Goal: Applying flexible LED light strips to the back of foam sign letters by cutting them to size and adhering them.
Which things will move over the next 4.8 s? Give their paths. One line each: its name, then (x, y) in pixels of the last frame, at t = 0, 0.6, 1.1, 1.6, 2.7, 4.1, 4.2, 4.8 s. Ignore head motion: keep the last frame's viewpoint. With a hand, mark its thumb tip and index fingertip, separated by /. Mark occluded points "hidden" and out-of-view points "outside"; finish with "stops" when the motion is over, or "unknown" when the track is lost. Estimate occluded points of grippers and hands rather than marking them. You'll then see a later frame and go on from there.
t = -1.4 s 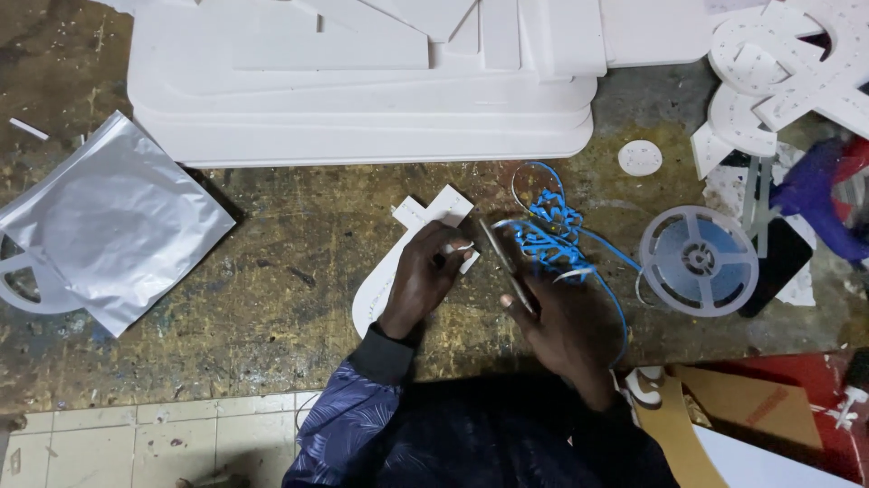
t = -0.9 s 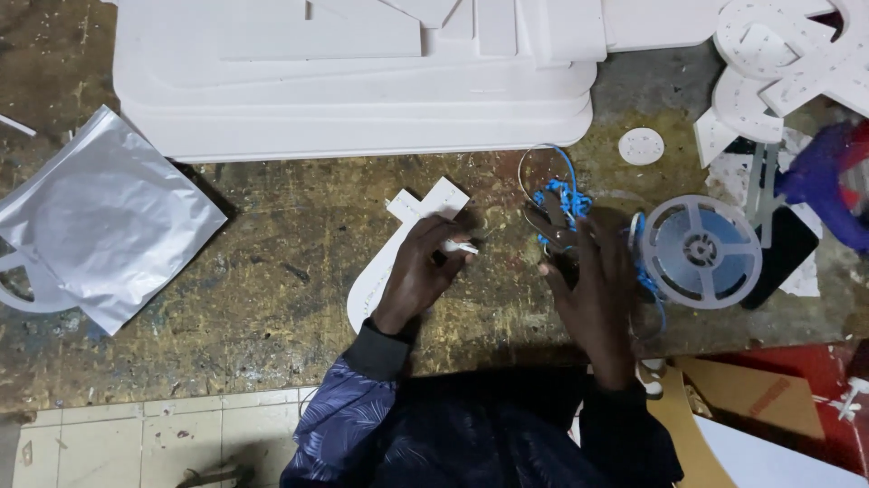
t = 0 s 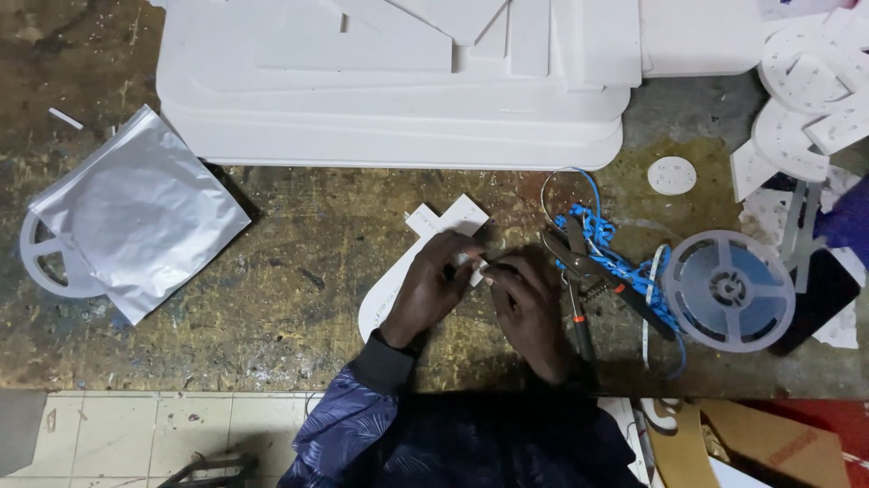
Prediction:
white foam letter t: (395, 283) (395, 283) (423, 321) (458, 332) (460, 326) stops
short white LED strip piece: (474, 262) (475, 264) (477, 267) (477, 269) (475, 260) (477, 276) (478, 270) (457, 281)
left hand: (477, 267)/(486, 254) (477, 269)/(486, 260) (473, 285)/(470, 261) (486, 278)/(482, 266) (481, 264)/(486, 259) (468, 262)/(489, 243) (466, 264)/(488, 239) (422, 267)/(424, 243)
right hand: (494, 271)/(478, 269) (491, 276)/(482, 273) (491, 268)/(483, 268) (491, 265)/(483, 265) (495, 271)/(481, 269) (492, 309)/(484, 275) (491, 312)/(486, 272) (482, 301)/(476, 258)

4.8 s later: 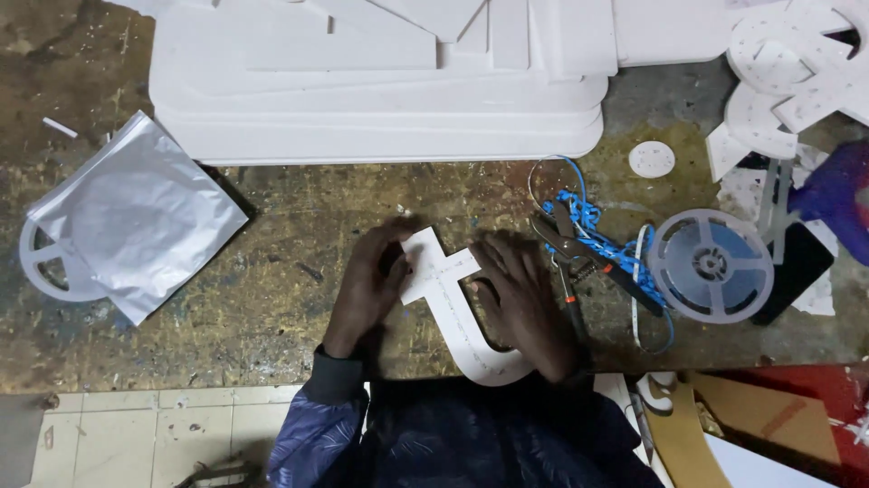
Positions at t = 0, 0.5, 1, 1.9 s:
white foam letter t: (449, 305) (444, 259) (548, 251) (535, 194)
short white LED strip piece: (449, 267) (471, 222) (574, 227) (548, 153)
left hand: (415, 254)/(416, 230) (440, 247)/(409, 204) (530, 273)/(525, 244) (527, 227)/(510, 202)
right hand: (474, 286)/(466, 245) (490, 248)/(507, 220) (540, 236)/(548, 222) (550, 280)/(545, 259)

